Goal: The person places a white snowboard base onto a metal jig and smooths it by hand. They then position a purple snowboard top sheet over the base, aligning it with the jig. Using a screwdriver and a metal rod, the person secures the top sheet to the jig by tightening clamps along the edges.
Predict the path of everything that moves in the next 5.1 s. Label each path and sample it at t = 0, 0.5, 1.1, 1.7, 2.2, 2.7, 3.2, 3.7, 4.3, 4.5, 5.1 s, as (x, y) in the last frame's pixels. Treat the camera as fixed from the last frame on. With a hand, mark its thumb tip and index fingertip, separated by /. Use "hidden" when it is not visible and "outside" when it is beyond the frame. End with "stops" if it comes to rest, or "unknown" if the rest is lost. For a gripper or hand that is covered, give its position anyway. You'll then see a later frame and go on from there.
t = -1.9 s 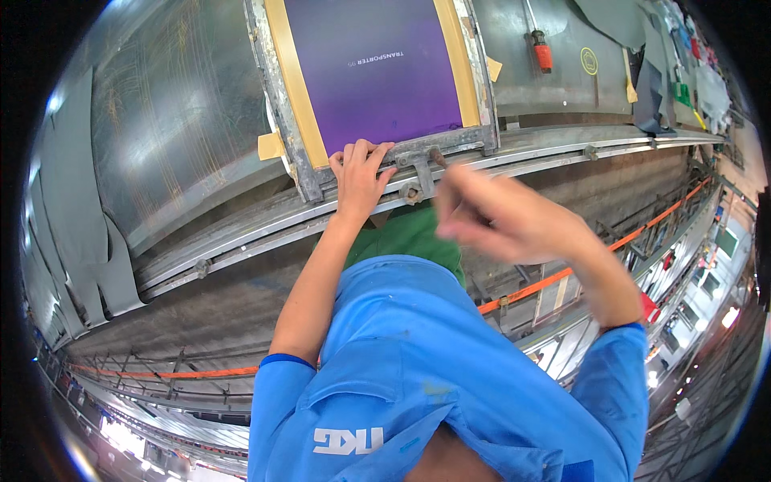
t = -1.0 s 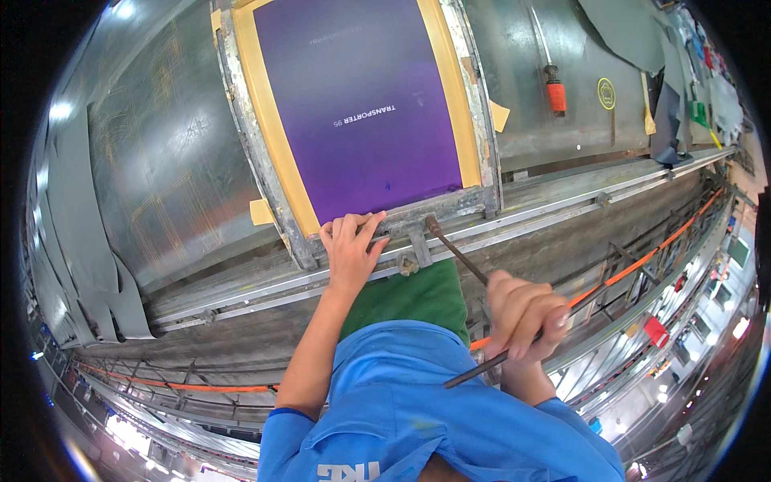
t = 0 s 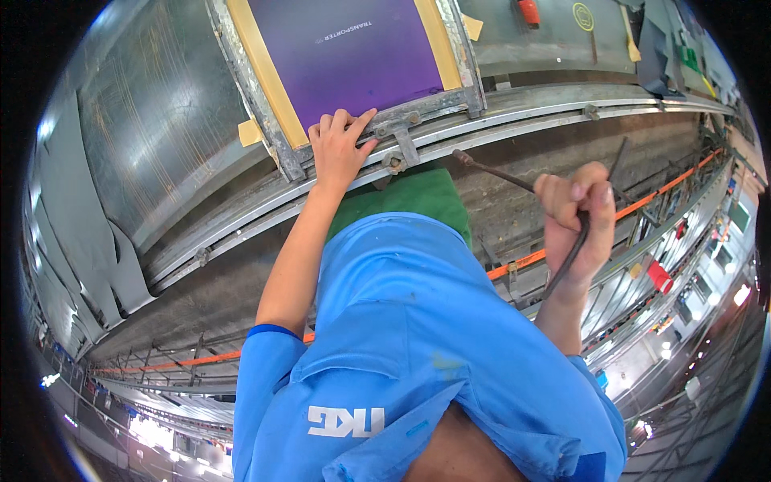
metal T-handle socket wrench: (516, 181) (473, 197) (377, 174) (413, 164) (408, 154) (393, 147) (393, 168) (364, 161) (414, 154) (410, 162) (423, 166)
left hand: (373, 141)/(373, 111) (374, 139)/(373, 111) (386, 134)/(376, 109) (388, 137)/(377, 110) stops
right hand: (612, 189)/(579, 200) (545, 206)/(519, 224) (381, 204)/(391, 198) (440, 146)/(421, 128) (458, 214)/(439, 168) (471, 209)/(456, 185) (446, 228)/(400, 210) (435, 197)/(387, 187) (470, 202)/(477, 155) (455, 199)/(476, 156) (412, 187)/(478, 196)

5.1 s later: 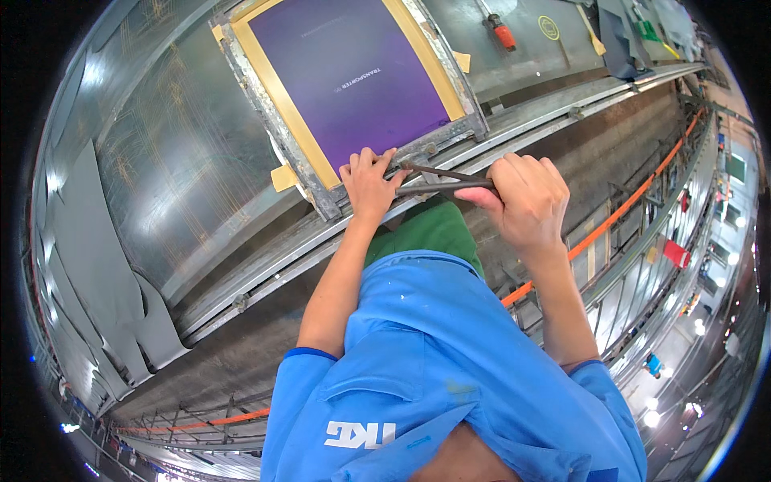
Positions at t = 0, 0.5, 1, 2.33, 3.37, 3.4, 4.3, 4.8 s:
metal T-handle socket wrench: (458, 176) (442, 190) (468, 219) (501, 191) (491, 21) (489, 21) (484, 26) (509, 24)
left hand: (405, 174)/(394, 152) (403, 170)/(391, 146) (328, 188)/(304, 190) (340, 191)/(322, 174) (296, 154)/(265, 150) (296, 155)/(265, 150) unknown
right hand: (453, 194)/(505, 193) (457, 212)/(468, 194) (489, 251)/(441, 234) (561, 93)/(580, 136) (424, 44)/(453, 30) (424, 44)/(452, 30) (426, 47)/(441, 27) (447, 32)/(458, 16)

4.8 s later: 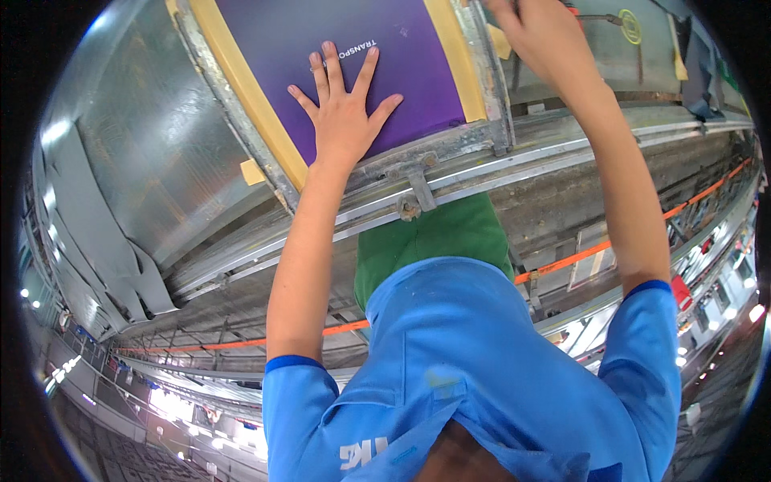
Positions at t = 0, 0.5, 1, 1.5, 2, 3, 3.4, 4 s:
metal T-handle socket wrench: (584, 17) (577, 279) (481, 275) (601, 55) (560, 5) (549, 12) (571, 20) (491, 253)
purple printing screen in metal frame: (343, 36) (339, 36) (335, 52) (341, 36) (338, 40) stops
left hand: (399, 98)/(377, 52) (313, 178)/(277, 166) (306, 196)/(270, 171) (313, 181)/(281, 158) (285, 140)/(251, 140) (280, 155)/(247, 144) (286, 148)/(243, 139) (414, 168)/(411, 133)
right hand: (484, 2)/outside (635, 276)/(608, 288) (562, 243)/(537, 265) (481, 25)/(519, 5) (452, 5)/outside (453, 8)/outside outside (568, 245)/(554, 267)

